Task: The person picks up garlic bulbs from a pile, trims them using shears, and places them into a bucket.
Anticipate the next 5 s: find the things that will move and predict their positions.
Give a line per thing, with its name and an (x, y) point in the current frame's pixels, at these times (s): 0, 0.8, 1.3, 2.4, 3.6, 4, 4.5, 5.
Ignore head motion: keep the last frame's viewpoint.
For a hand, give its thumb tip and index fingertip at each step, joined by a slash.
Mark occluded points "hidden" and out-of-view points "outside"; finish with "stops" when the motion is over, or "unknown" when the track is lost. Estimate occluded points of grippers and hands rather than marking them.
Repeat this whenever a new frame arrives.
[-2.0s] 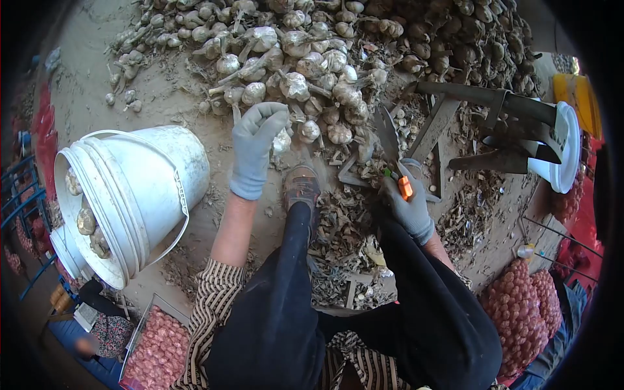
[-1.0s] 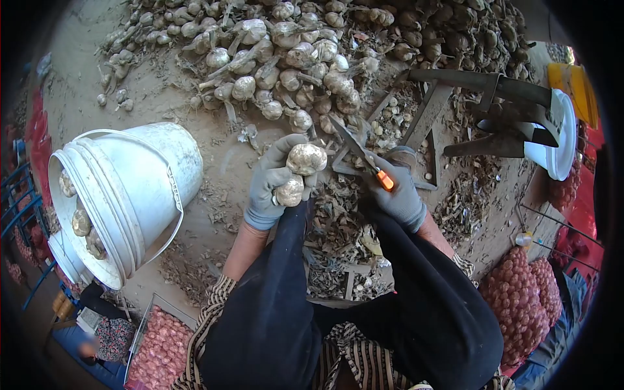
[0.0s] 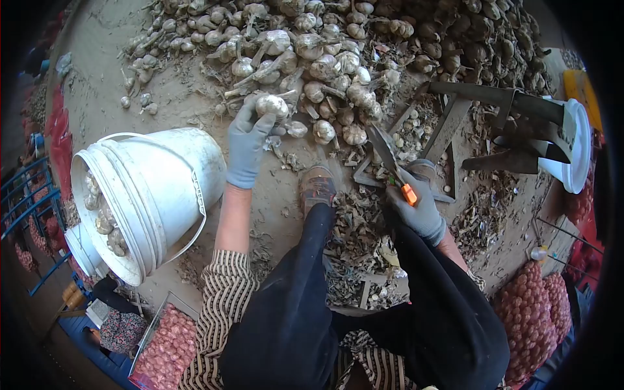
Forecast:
white garlic bulb: (271, 107) (271, 133) (289, 62) (99, 286) hidden hidden hidden hidden
large white garlic bulb: (276, 42) (276, 42) (276, 42) (276, 42) (291, 99) (321, 135) (320, 139) (57, 282)
left hand: (274, 116)/(268, 95) (273, 103)/(283, 96) (288, 70)/(283, 49) (104, 249)/(80, 250) (302, 109)/(284, 85) (336, 148)/(308, 129) (335, 155)/(308, 134) (82, 297)/(69, 230)
right hand: (389, 193)/(390, 167) (393, 187)/(394, 166) (393, 189)/(397, 165) (387, 188)/(389, 165) (382, 195)/(383, 169) (377, 193)/(377, 168) (380, 190)/(378, 172) (382, 187)/(381, 181)

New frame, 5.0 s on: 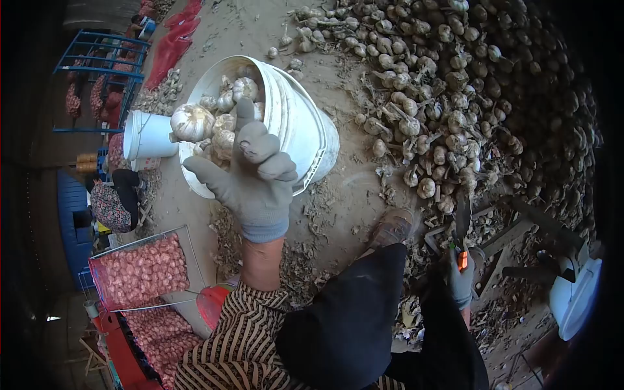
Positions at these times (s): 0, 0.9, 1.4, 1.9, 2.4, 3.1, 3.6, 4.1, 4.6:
shears with orange and green handles: (461, 239) (460, 245) (468, 248) (457, 252) (454, 243) (450, 246) (458, 243) (463, 243) (464, 249)
dusty garlic bulb: hidden (435, 155) (432, 188) (424, 189) (430, 218) (399, 206) (395, 212) (243, 144) hidden
pale garlic bulb: hidden hidden hidden (440, 190) (440, 190) (404, 192) (404, 210) hidden hidden
left hand: (196, 160)/(254, 99) (402, 158)/(406, 146) (438, 228)/(438, 207) (413, 196)/(425, 180) (421, 220)/(431, 205) (409, 204)/(408, 190) (410, 223)/(405, 201) (275, 162)/(236, 138) (433, 197)/(432, 179)
right hand: (448, 251)/(449, 247) (449, 258)/(459, 241) (455, 255)/(462, 243) (448, 262)/(459, 241) (446, 256)/(453, 239) (444, 259)/(457, 237) (449, 254)/(458, 237) (450, 253)/(453, 243) (454, 258)/(464, 241)

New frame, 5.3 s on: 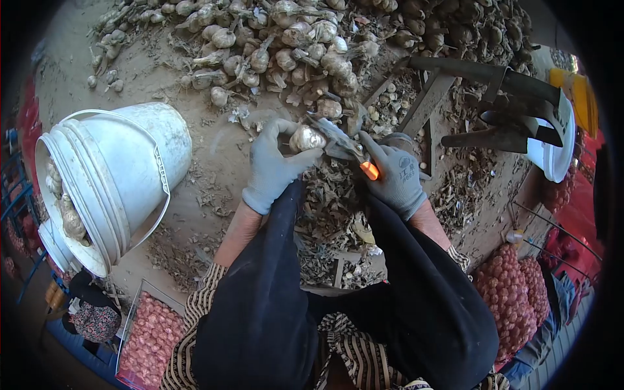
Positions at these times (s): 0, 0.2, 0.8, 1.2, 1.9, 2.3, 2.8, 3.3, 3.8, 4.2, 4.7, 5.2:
shears with orange and green handles: (353, 153) (369, 143) (381, 138) (363, 147) (372, 136) (376, 142) (353, 148) (358, 145) (351, 146) (342, 147) (331, 124) (325, 133)
white garlic bulb: (307, 139) (302, 137) (296, 138) (292, 139) (52, 233) hidden hidden hidden hidden hidden hidden hidden
brownish garlic bulb: hidden hidden (284, 8) (312, 123) (68, 226) hidden hidden hidden hidden hidden hidden hidden
tan garlic bulb: hidden hidden hidden hidden (217, 38) (218, 37) (298, 123) (315, 118) (322, 134) (310, 138) (294, 107) (294, 107)
left hand: (311, 149)/(294, 130) (304, 150)/(292, 126) (290, 22)/outside (318, 141)/(303, 107) (55, 232)/(35, 243) (222, 49)/(200, 27) (305, 132)/(292, 106) (328, 136)/(316, 108) (327, 131)/(326, 120) (317, 134)/(317, 124) (345, 177)/(353, 166) (335, 186)/(335, 185)
right hand: (364, 167)/(362, 129) (365, 161)/(366, 131) (372, 155)/(378, 129) (366, 162)/(370, 127) (364, 155)/(366, 135) (369, 161)/(371, 135) (361, 168)/(362, 130) (359, 168)/(359, 133) (360, 166)/(359, 127) (358, 168)/(350, 131) (329, 146)/(333, 127) (323, 155)/(319, 157)

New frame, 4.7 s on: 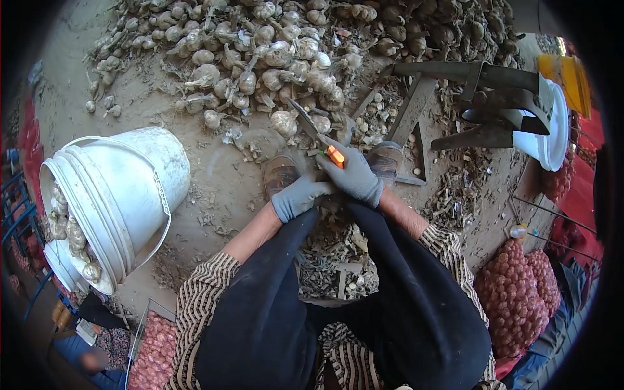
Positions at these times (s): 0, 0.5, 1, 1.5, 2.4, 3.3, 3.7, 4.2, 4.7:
shears with orange and green handles: (320, 139) (315, 149) (329, 152) (324, 163) (326, 160) (333, 154) (339, 149) (347, 143) (367, 145)
tan garlic bulb: (284, 123) (284, 123) (255, 153) (238, 136) (263, 152) (261, 160) (260, 164) (52, 310) hidden
pale garlic bulb: hidden hidden hidden hidden hidden (279, 130) (281, 142) (47, 258) hidden
left hand: (336, 190)/(345, 178) (328, 199)/(329, 199) (260, 155)/(252, 133) (235, 142)/(243, 122) (255, 153)/(258, 132) (298, 135)/(283, 131) (281, 154)/(274, 145) (60, 267)/(43, 274) (276, 70)/(281, 38)
right hand: (319, 161)/(322, 142) (314, 170)/(311, 172) (326, 174)/(324, 159) (324, 182)/(318, 153) (326, 181)/(325, 161) (336, 172)/(336, 141) (335, 168)/(336, 148) (345, 160)/(344, 161) (361, 161)/(358, 166)

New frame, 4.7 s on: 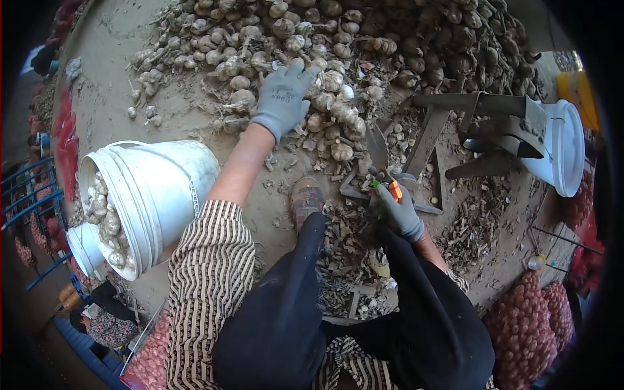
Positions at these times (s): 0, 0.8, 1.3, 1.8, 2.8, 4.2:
shears with orange and green handles: (383, 174) (362, 190) (390, 182) (404, 175) (401, 168) (383, 188)
streaked garlic bulb: hidden (319, 171) (308, 184) (250, 209) (117, 269) hidden
dusty garlic bulb: hidden (344, 115) (344, 115) (352, 121) (84, 251) hidden
left hand: (303, 102)/(308, 73) (321, 186)/(309, 129) (303, 160)/(318, 158) (355, 129)/(338, 102) (95, 254)/(89, 233) (336, 159)/(329, 127)
right hand: (376, 188)/(374, 192) (370, 208)/(365, 175) (380, 195)/(383, 179) (394, 186)/(404, 159) (391, 180)/(389, 187) (376, 203)/(379, 175)

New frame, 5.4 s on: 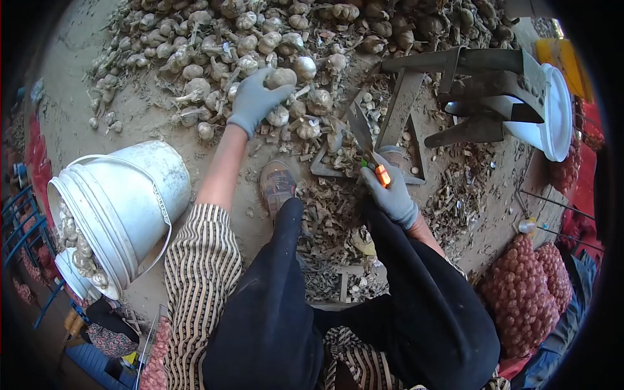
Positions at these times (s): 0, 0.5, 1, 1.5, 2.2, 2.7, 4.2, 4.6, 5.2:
shears with orange and green handles: (371, 156) (347, 158) (366, 147) (367, 147) (344, 170) (383, 154) (348, 178) (360, 153) (372, 147)
pinkish white garlic bulb: (278, 115) (302, 169) (136, 252) hidden hidden hidden hidden hidden hidden
large dirt-covered garlic bulb: (282, 80) (293, 133) (114, 232) (80, 267) stops
small garlic bulb: hidden hidden hidden hidden (287, 142) (295, 122) (284, 190) (185, 260) hidden
large tan garlic bulb: hidden hidden hidden (320, 102) (320, 102) (320, 102) (307, 175) (172, 226) hidden
left hand: (284, 87)/(277, 76) (293, 137)/(311, 137) (112, 246)/(102, 232) (186, 188)/(170, 172) (287, 149)/(276, 124) (297, 103)/(302, 105) (309, 193)/(301, 156) (175, 254)/(156, 203) (240, 176)/(235, 160)
right hand: (361, 172)/(361, 158) (355, 177)/(353, 137) (357, 167)/(355, 154) (356, 164)/(358, 161) (353, 186)/(347, 152) (370, 170)/(367, 160) (356, 191)/(347, 157) (354, 169)/(353, 164) (363, 161)/(361, 169)

